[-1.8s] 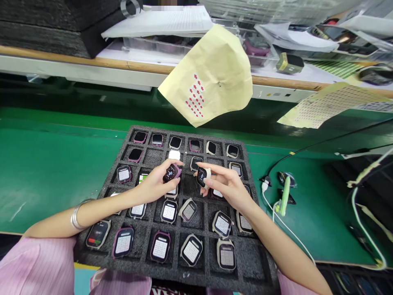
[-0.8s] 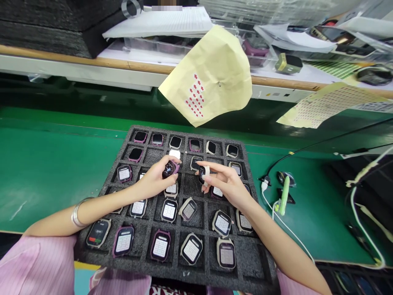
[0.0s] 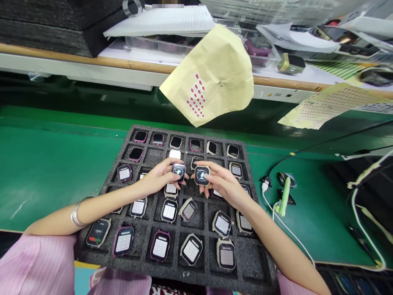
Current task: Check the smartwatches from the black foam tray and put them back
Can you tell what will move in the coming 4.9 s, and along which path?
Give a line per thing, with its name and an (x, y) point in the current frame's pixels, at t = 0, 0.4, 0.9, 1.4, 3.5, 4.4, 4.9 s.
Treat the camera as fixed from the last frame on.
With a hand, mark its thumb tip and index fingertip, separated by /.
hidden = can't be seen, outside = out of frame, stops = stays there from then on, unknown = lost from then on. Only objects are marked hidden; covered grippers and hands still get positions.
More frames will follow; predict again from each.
purple smartwatch: (179, 171) (180, 173) (175, 172) (173, 173) (176, 179) (172, 174) (180, 172)
beige smartwatch: (202, 175) (203, 176) (200, 174) (202, 178) (207, 181) (204, 179) (202, 173)
right hand: (203, 175)/(195, 162) (204, 176)/(197, 157) (204, 177)/(197, 156) (203, 185)/(197, 166) (209, 186)/(196, 166) (203, 179)/(195, 164) (204, 177)/(197, 160)

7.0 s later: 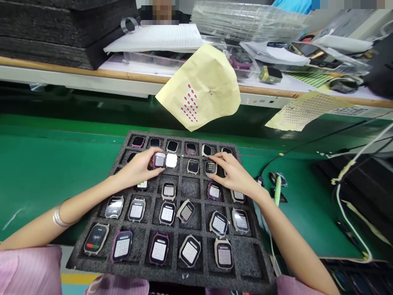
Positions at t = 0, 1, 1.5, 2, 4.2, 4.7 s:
purple smartwatch: (159, 161) (146, 171) stops
purple smartwatch: (131, 157) hidden hidden (155, 165) hidden (160, 169)
beige smartwatch: (193, 166) (200, 186) (219, 176) (209, 172) (214, 181) (204, 172)
right hand: (209, 172)/(207, 157) (189, 184)/(194, 177) (203, 165)/(201, 164) (204, 173)/(192, 157) (207, 183)/(192, 165) (203, 173)/(193, 159)

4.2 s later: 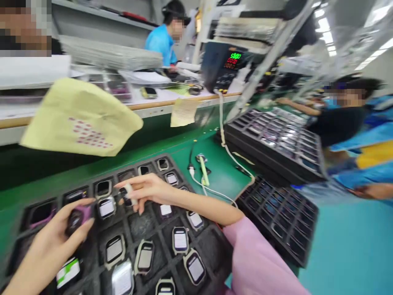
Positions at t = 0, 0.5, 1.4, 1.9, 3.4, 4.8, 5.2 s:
purple smartwatch: hidden (77, 216) (93, 213) (88, 216) (82, 219) (81, 217) (94, 213)
beige smartwatch: (127, 195) (123, 191) (122, 196) (116, 199) (121, 198) stops
right hand: (128, 199)/(114, 188) (124, 191)/(114, 182) (120, 199)/(111, 185) stops

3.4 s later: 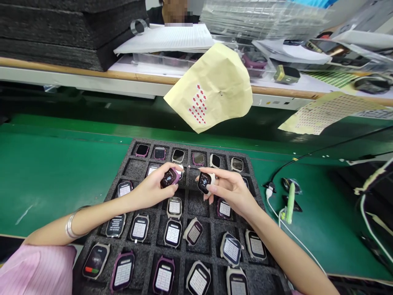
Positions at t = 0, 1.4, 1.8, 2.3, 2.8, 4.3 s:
purple smartwatch: (170, 177) (170, 175) (178, 178) (178, 180) (177, 180) (136, 166)
left hand: (175, 184)/(181, 171) (178, 184)/(182, 167) (177, 183)/(184, 168) (179, 184)/(185, 171) (184, 179)/(184, 173) (147, 147)/(141, 147)
right hand: (205, 186)/(197, 168) (204, 184)/(195, 166) (200, 181)/(193, 165) (201, 180)/(194, 166) (203, 176)/(195, 166) (213, 173)/(203, 162)

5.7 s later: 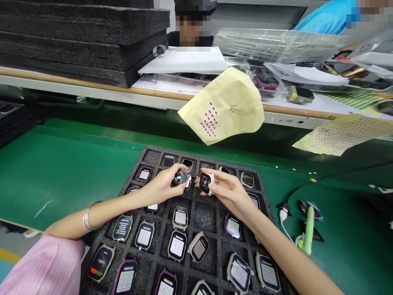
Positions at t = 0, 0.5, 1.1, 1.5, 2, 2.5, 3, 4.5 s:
beige smartwatch: (206, 183) (206, 184) (203, 186) (204, 187) (202, 182) (204, 186) (205, 188) (209, 191)
purple smartwatch: (181, 177) (179, 175) (179, 179) (179, 175) (180, 175) (185, 181) (187, 184) (154, 154)
left hand: (185, 184)/(189, 170) (184, 180)/(188, 167) (185, 185)/(189, 173) (185, 182)/(188, 169) (189, 187)/(189, 168) (185, 185)/(191, 169) (188, 188)/(192, 175) (161, 162)/(159, 149)
right hand: (209, 185)/(202, 169) (207, 185)/(202, 170) (204, 188)/(197, 173) (205, 189)/(198, 173) (207, 184)/(199, 169) (206, 186)/(200, 171) (205, 187)/(200, 174) (240, 177)/(240, 179)

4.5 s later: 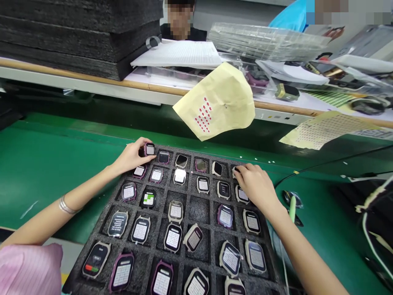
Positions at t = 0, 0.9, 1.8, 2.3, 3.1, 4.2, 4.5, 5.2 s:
beige smartwatch: (237, 172) (228, 166) (203, 180) (201, 180) (206, 185) (201, 184) (199, 182) (203, 185)
purple smartwatch: (163, 156) (168, 154) (172, 172) (174, 172) (175, 176) (173, 172) (179, 175) (181, 179)
left hand: (156, 157)/(153, 144) (175, 146)/(176, 156) (182, 180)/(181, 168) (181, 180)/(182, 170) (187, 184)/(190, 171) (185, 181)/(185, 168) (185, 181)/(184, 167) (181, 185)/(189, 170)
right hand: (232, 170)/(232, 171) (230, 160)/(224, 152) (208, 181)/(199, 166) (204, 182)/(198, 167) (208, 189)/(199, 172) (203, 186)/(197, 170) (204, 179)/(194, 166) (205, 184)/(199, 169)

